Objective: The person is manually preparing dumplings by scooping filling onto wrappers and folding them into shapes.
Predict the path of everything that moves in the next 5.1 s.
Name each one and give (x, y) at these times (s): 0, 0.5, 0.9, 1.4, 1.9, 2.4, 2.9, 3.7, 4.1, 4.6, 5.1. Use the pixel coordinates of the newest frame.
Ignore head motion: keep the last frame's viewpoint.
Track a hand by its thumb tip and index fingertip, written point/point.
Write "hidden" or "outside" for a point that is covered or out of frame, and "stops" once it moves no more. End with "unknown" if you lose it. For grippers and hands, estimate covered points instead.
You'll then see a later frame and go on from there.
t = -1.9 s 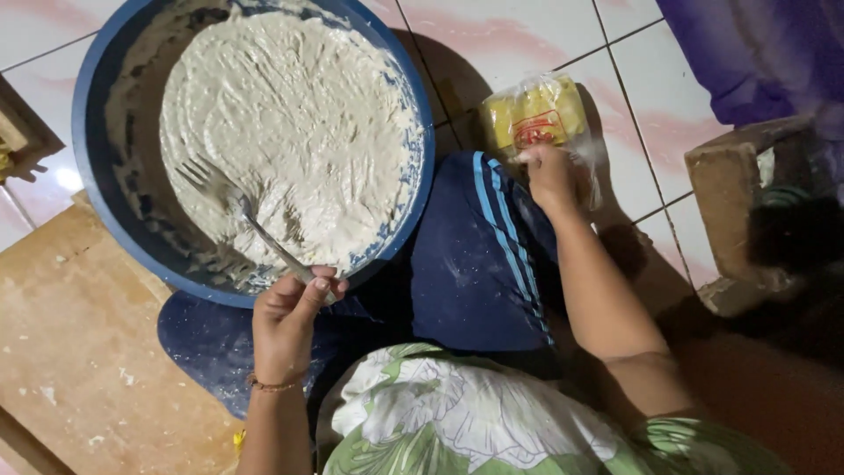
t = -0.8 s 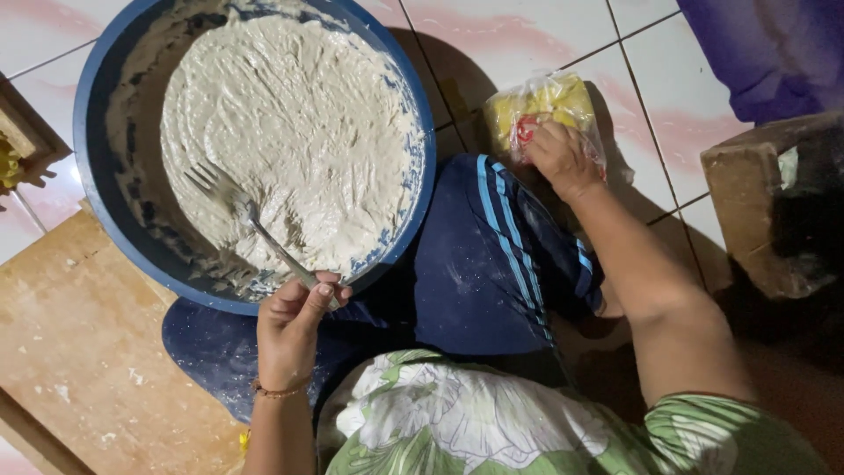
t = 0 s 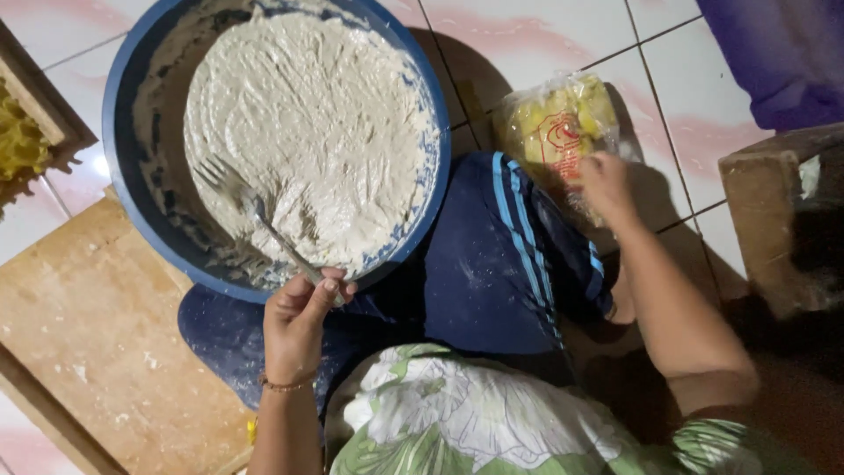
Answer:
metal fork: (266, 226) (227, 252) (68, 369) (127, 360) (280, 235) (355, 236) (332, 247) (320, 246) (284, 278) (298, 279) (330, 253)
clear plastic bag of yellow wrappers: (561, 139) (564, 162) stops
stack of yellow square wrappers: hidden (530, 193) (192, 439) outside (139, 466) outside stops
yellow dumpling wrapper: hidden hidden hidden hidden hidden (227, 386) (196, 386) (188, 362) (248, 282) (241, 290) (187, 312)
left hand: (334, 281)/(341, 272) (305, 304)/(313, 294) (184, 383)/(193, 367) (208, 388)/(220, 374) (296, 386)/(275, 391) (233, 396)/(236, 397) (229, 406)/(167, 390) (160, 375)/(170, 376) (205, 296)/(227, 275) (195, 304)/(216, 277) (138, 341)/(156, 309)
right hand: (584, 165)/(582, 179) (580, 163)/(549, 124) (303, 357)/(284, 336) (199, 353)/(190, 343) (292, 243)/(293, 251) (363, 237)/(374, 243) (333, 247)/(332, 244) (323, 248)/(316, 245) (303, 274)/(288, 274) (315, 271)/(300, 277) (339, 252)/(338, 252)

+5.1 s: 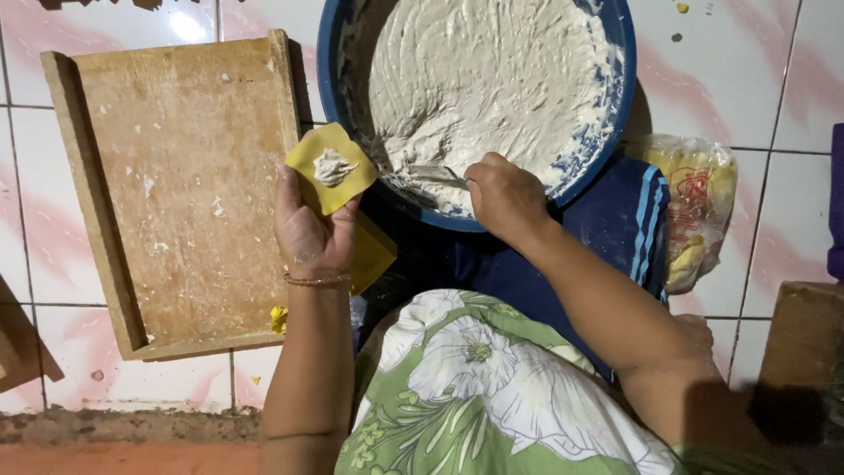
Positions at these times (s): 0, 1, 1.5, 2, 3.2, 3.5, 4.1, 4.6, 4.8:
metal fork: (464, 182) (444, 181) (461, 173) (463, 175) (501, 154) (485, 216) (491, 190) (500, 186) (502, 191)
yellow dumpling wrapper: (331, 168) (370, 171) (336, 160) (321, 169) (405, 205) (426, 195) (445, 217) (446, 208) (439, 211)
left hand: (284, 170)/(307, 151) (327, 171)/(353, 146) (292, 163)/(316, 135) (277, 171)/(303, 144) (364, 165)/(402, 176) (377, 158)/(436, 153) (425, 177)/(468, 176) (412, 183)/(448, 167) (430, 207)/(443, 176)
right hand: (474, 185)/(470, 185) (461, 191)/(451, 183) (482, 180)/(472, 176) (472, 177)/(470, 180) (500, 160)/(493, 158) (458, 217)/(457, 204) (460, 210)/(462, 189) (461, 201)/(468, 195) (455, 200)/(462, 201)

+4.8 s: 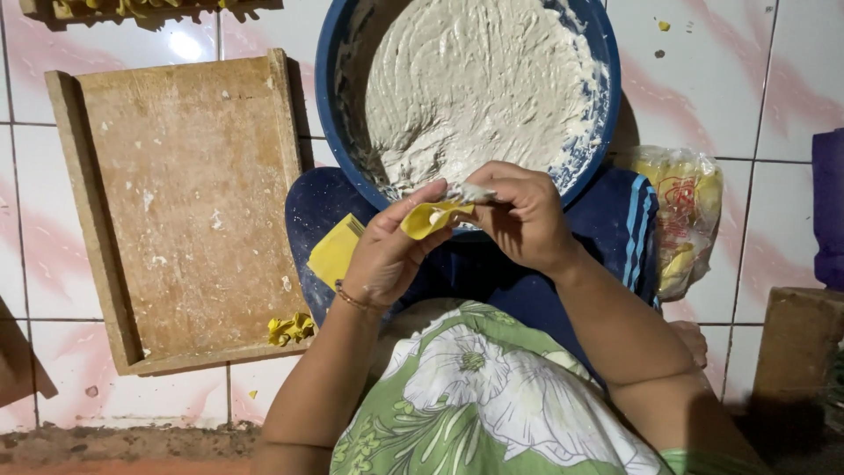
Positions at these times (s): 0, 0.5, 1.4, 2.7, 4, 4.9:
metal fork: (493, 197) (486, 213) (468, 211) (470, 183) (450, 184) (477, 213)
yellow dumpling wrapper: (434, 218) (436, 220) hidden (451, 200) (232, 270) (253, 316)
left hand: (425, 214)/(437, 184) (434, 216)/(440, 200) (426, 217)/(429, 203) (431, 210)/(440, 190) (242, 265)/(229, 268) (263, 287)/(258, 277)
right hand: (449, 206)/(455, 207) (451, 213)/(446, 207) (439, 205)/(427, 203) (443, 213)/(450, 198) (458, 200)/(449, 201) (490, 217)/(483, 215)

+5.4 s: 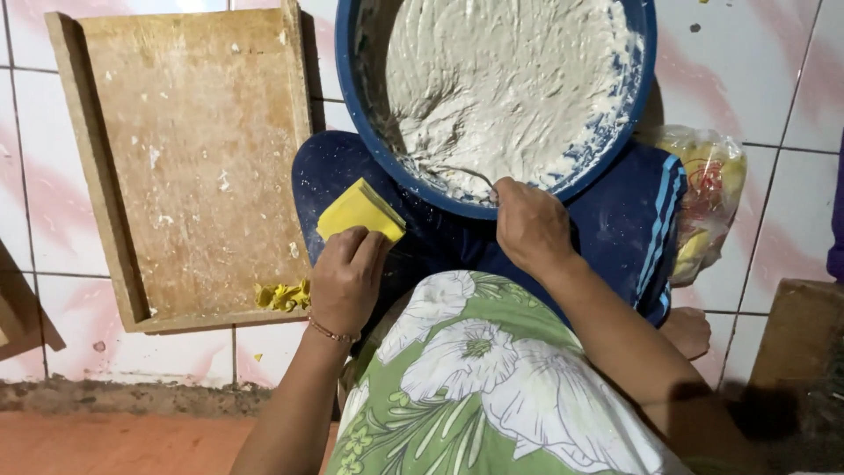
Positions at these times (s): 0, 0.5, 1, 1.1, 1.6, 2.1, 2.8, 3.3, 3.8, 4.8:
metal fork: (491, 185) (492, 189) (404, 194) (393, 196) (399, 199) (510, 148) (469, 154) (462, 166) (501, 159) (488, 136)
yellow dumpling wrapper: hidden (353, 204) (349, 203) (345, 204) (264, 204) (313, 191) (347, 172) (404, 155) (345, 138) (386, 144)
left hand: (387, 240)/(382, 241) (366, 221)/(363, 222) (360, 207)/(362, 216) (363, 212)/(364, 220) (234, 224)/(238, 212) (288, 187)/(298, 172) (317, 166)/(341, 145) (369, 141)/(394, 123) (302, 133)/(326, 116) (345, 135)/(372, 115)
right hand: (504, 197)/(499, 201) (504, 197)/(503, 205) (382, 214)/(391, 213) (375, 218)/(385, 213) (390, 215)/(393, 213) (513, 150)/(512, 157) (480, 158)/(475, 161) (471, 170)/(459, 154) (508, 163)/(503, 168) (503, 139)/(490, 136)

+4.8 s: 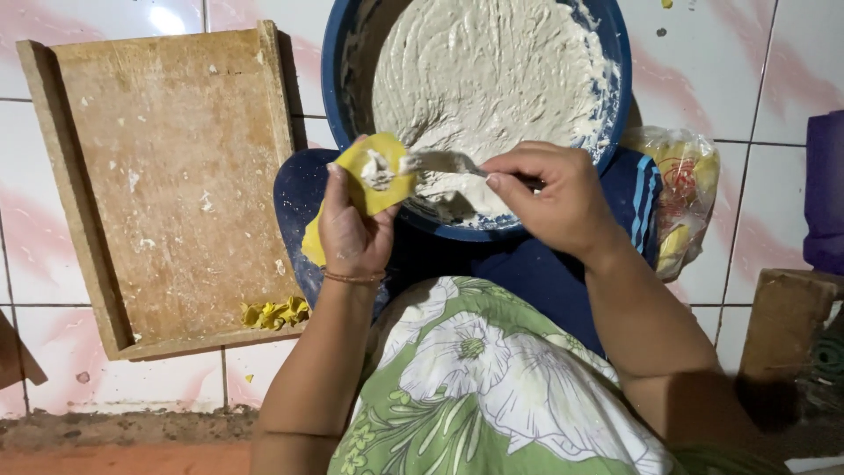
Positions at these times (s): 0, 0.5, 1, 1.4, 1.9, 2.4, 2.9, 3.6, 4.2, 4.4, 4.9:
metal fork: (477, 170) (473, 186) (480, 198) (476, 197) (483, 214) (506, 184) (492, 201) (478, 193) (500, 170) (498, 175) (473, 172)
yellow dumpling wrapper: (376, 172) (380, 174) (430, 187) (440, 209) (445, 203) (449, 197) (446, 204) (438, 210) (451, 201) (451, 197) (454, 181)
left hand: (335, 165)/(361, 142) (338, 167)/(364, 144) (380, 168)/(431, 154) (419, 173)/(464, 180) (421, 176)/(465, 178) (436, 203)/(450, 177) (449, 205)/(448, 194) (433, 202)/(438, 187) (437, 202)/(438, 191) (440, 200)/(436, 187) (458, 206)/(458, 172)
right hand: (492, 173)/(479, 171) (483, 189)/(473, 179) (465, 191)/(462, 186) (460, 188)/(458, 192) (477, 201)/(461, 206) (466, 191)/(471, 189) (468, 197)/(459, 192) (448, 191)/(447, 189) (475, 186)/(472, 191) (469, 186)/(466, 187) (462, 181)/(463, 190)

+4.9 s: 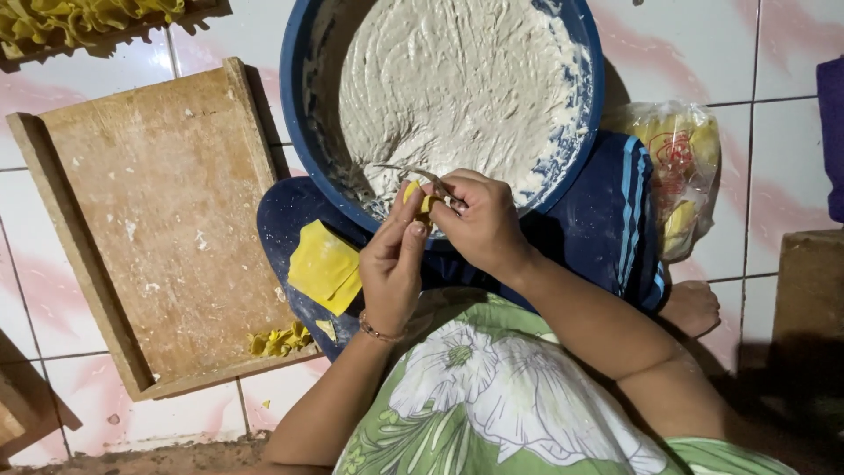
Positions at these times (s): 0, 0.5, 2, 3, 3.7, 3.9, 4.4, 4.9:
metal fork: (437, 185) (433, 176) (442, 178) (475, 154) (454, 176) (451, 175) (451, 177) (444, 190)
yellow dumpling wrapper: (417, 198) (404, 205) (403, 205) (354, 207) (234, 338) (236, 340) (231, 346) (223, 355)
left hand: (423, 223)/(418, 189) (397, 213)/(387, 181) (409, 212)/(397, 208) (352, 214)/(359, 208) (235, 335)/(229, 332) (247, 340)/(244, 340) (264, 337)/(259, 339) (335, 273)/(327, 265)
right hand: (427, 195)/(429, 204) (428, 211)/(430, 203) (424, 194)/(419, 188) (454, 163)/(450, 180) (443, 187)/(443, 184) (441, 188)/(439, 186) (453, 185)/(446, 172) (443, 195)/(454, 199)

